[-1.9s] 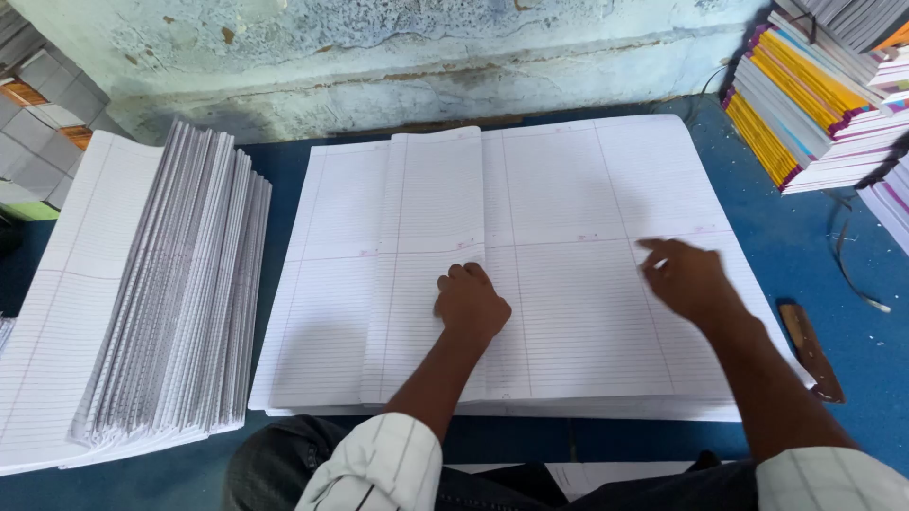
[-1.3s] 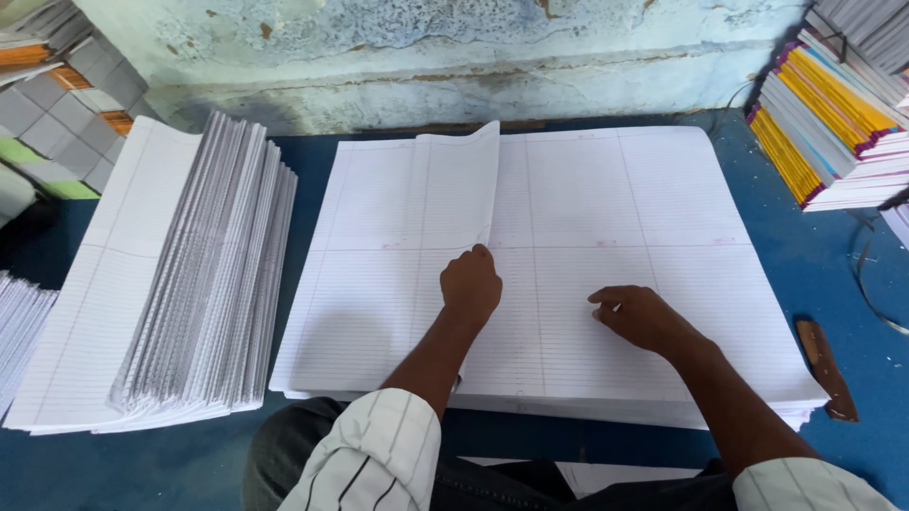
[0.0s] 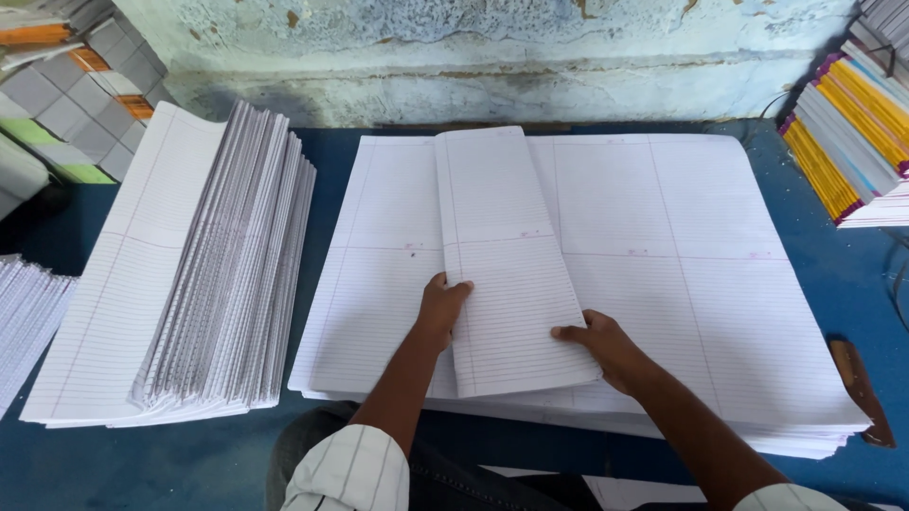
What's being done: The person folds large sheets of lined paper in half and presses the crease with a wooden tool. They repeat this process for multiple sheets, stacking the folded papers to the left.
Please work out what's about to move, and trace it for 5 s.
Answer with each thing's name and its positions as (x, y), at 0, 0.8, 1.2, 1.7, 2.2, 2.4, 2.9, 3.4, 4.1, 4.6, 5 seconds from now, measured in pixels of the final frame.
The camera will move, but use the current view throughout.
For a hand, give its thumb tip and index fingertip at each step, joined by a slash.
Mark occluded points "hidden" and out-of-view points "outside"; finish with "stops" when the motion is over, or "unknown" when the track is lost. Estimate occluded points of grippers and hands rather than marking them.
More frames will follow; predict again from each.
narrow folded bundle of lined paper: (504, 255) (483, 243) (375, 191) (176, 178) (107, 245) (117, 253) (127, 259) stops
left hand: (469, 283)/(457, 279) (436, 284)/(430, 247) (322, 227)/(323, 194) (123, 219)/(102, 180) (55, 277)/(34, 247) (63, 291)/(55, 259) (82, 287)/(56, 260) (96, 283)/(71, 249) (325, 240)/(328, 215) (539, 356)/(540, 335) (598, 375)/(598, 356)
right hand: (553, 329)/(566, 327) (508, 323)/(519, 296) (384, 281)/(410, 245) (164, 278)/(179, 229) (84, 332)/(118, 289) (88, 337)/(123, 293) (93, 356)/(174, 290) (161, 294)/(236, 270) (426, 241)/(473, 241) (636, 329)/(663, 313) (768, 347)/(785, 342)

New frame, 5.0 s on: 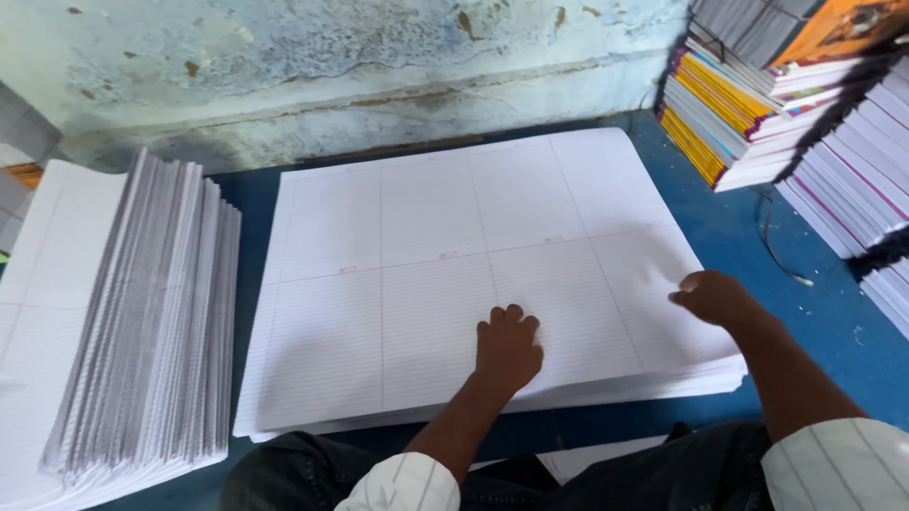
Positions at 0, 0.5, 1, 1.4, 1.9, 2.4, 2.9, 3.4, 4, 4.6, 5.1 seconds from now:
left hand: (532, 347)/(530, 330) (622, 394)/(612, 344) (622, 390)/(614, 343) (645, 365)/(614, 350) (704, 338)/(698, 325) (632, 268)/(644, 279) (618, 257)/(637, 270) (597, 237)/(617, 251) (587, 221)/(604, 229) (662, 221)/(613, 221) (653, 224)/(620, 216)
right hand: (671, 298)/(685, 292) (724, 331)/(748, 339) (730, 329)/(759, 329) (729, 325)/(739, 332) (737, 340)/(746, 364) (709, 342)/(719, 356) (716, 363)/(724, 371) (727, 369)/(727, 375) (735, 368)/(729, 374) (720, 373)/(725, 378) (720, 375)/(726, 379)

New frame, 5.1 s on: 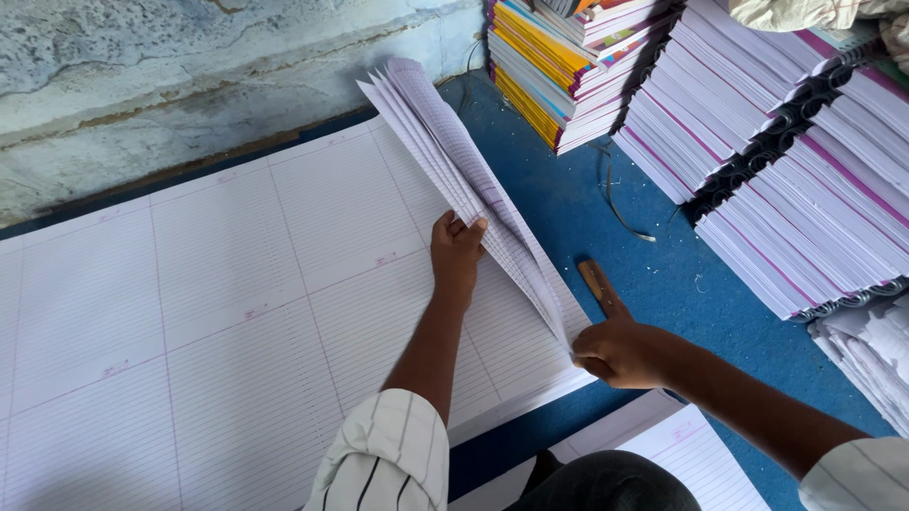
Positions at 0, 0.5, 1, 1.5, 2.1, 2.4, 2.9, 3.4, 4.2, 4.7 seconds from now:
left hand: (485, 218)/(457, 210) (482, 237)/(482, 217) (496, 222)/(479, 217) (496, 224)/(482, 218) (492, 226)/(486, 220) (489, 235)/(483, 220) (485, 223)/(492, 230) (490, 225)/(491, 229) (481, 224)/(483, 236) (479, 219)/(442, 204)
right hand: (581, 368)/(588, 370) (574, 365)/(577, 368) (581, 368)/(587, 370) (580, 368)/(586, 371) (580, 368)/(587, 371) (579, 368)/(585, 371) (578, 368)/(585, 370) (583, 366)/(586, 371) (526, 257)/(538, 269) (531, 229)/(531, 237)

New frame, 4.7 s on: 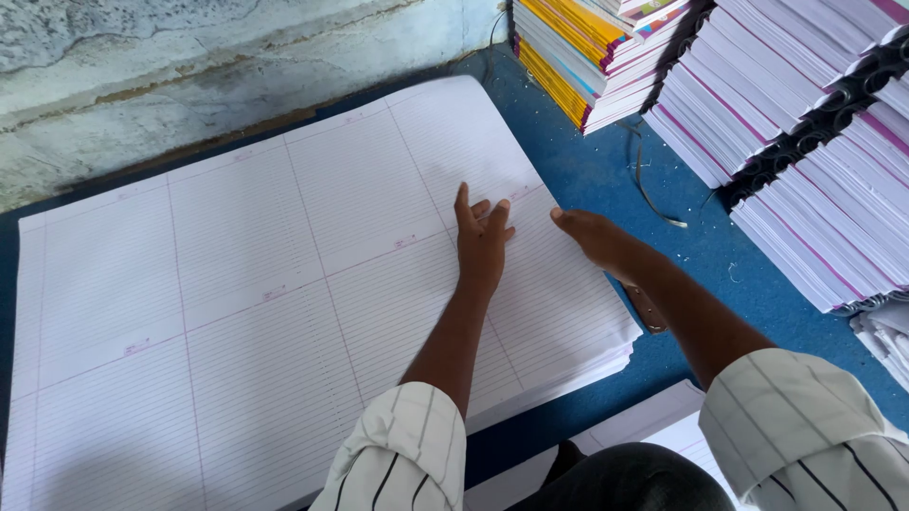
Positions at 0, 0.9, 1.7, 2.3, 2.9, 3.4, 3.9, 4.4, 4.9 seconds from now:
bundle of large lined sheets: (325, 277) (327, 277) (330, 276) (323, 279) (306, 284) (317, 279) (272, 299) (231, 311) (201, 320)
left hand: (502, 203)/(463, 187) (616, 369)/(587, 272) (574, 315)/(559, 275) (463, 199)/(475, 226) (345, 237)/(345, 252) (260, 290)/(260, 303) (194, 335)/(187, 344) (119, 366)/(108, 369) (69, 391)/(48, 396)
right hand: (557, 214)/(555, 223) (577, 200)/(566, 221) (566, 223)/(571, 235) (477, 210)/(488, 220) (349, 261)/(370, 268) (346, 280)/(356, 253) (330, 278)/(359, 227) (280, 296)/(312, 231) (256, 305)/(285, 238)

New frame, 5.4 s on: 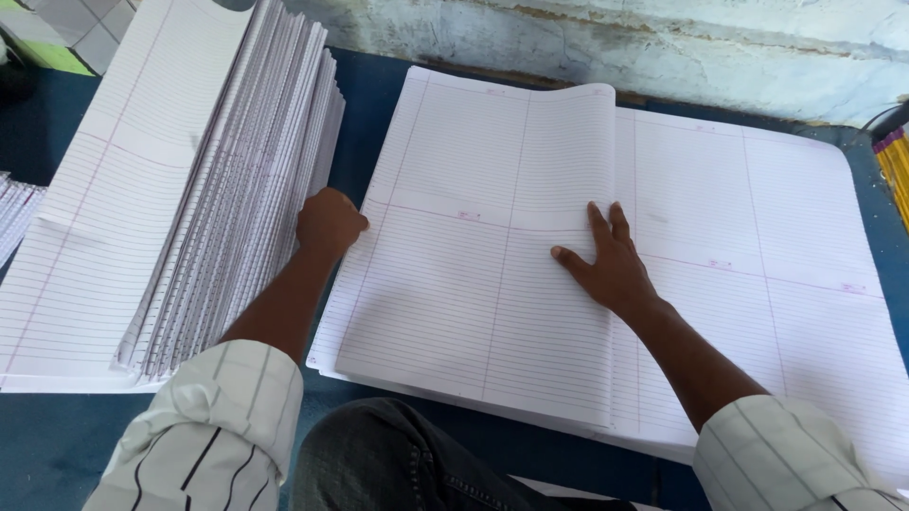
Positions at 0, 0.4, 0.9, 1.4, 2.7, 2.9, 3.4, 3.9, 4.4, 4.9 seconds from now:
bundle of large lined sheets: (494, 231) (492, 229) (489, 229) (488, 228) (491, 232) (489, 232) (475, 236) (470, 237) (475, 238) (484, 237)
flat wooden creasing tool: outside outside outside outside outside outside outside (894, 455) outside (897, 302)
left hand: (368, 225)/(352, 220) (364, 223)/(341, 222) (357, 220)/(329, 221) (356, 220)/(349, 211) (509, 288)/(491, 233) (504, 282)/(513, 226) (492, 280)/(528, 230) (509, 278)/(520, 212) (514, 280)/(528, 213) (522, 280)/(535, 214)
right hand: (554, 251)/(596, 207) (589, 227)/(608, 202) (568, 244)/(595, 204) (561, 245)/(566, 222) (650, 244)/(665, 223) (712, 263)/(719, 248) (856, 346)/(857, 337) (886, 447)/(902, 462) (903, 447)/outside (875, 318)/(887, 300)

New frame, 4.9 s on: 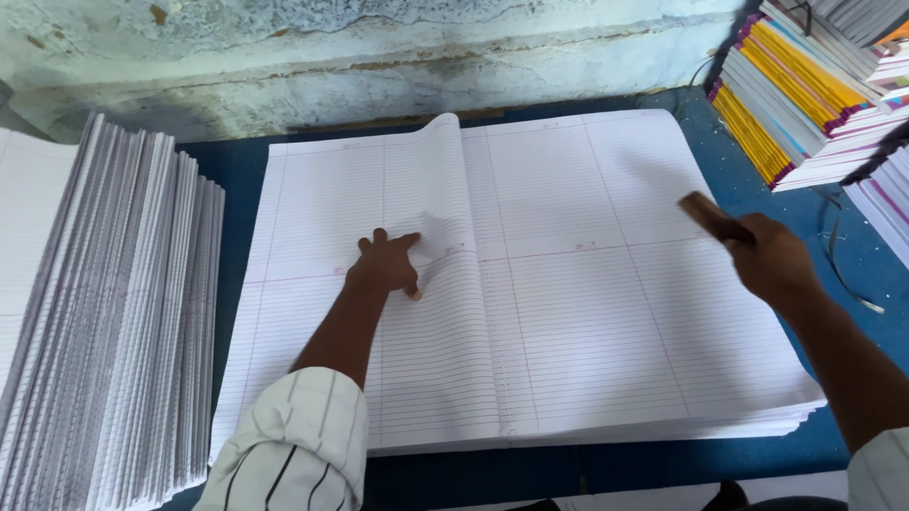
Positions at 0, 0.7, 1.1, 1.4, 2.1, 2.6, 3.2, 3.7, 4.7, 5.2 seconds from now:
flat wooden creasing tool: (720, 224) (458, 265) (475, 282) (474, 253) (470, 180) (461, 140) (457, 126) (459, 149) (472, 240) (476, 282)
left hand: (416, 301)/(416, 237) (421, 301)/(421, 238) (422, 300)/(422, 237) (425, 300)/(424, 239) (428, 301)/(427, 241) (423, 304)/(425, 242) (421, 306)/(422, 241) (426, 304)/(426, 240) (423, 302)/(409, 264) (418, 299)/(404, 282)
right hand: (727, 242)/(733, 223) (488, 275)/(473, 247) (500, 292)/(487, 263) (501, 267)/(491, 238) (496, 201)/(491, 173) (487, 162)/(485, 137) (481, 146)/(483, 121) (483, 172)/(482, 145) (492, 249)/(483, 221) (501, 288)/(490, 257)

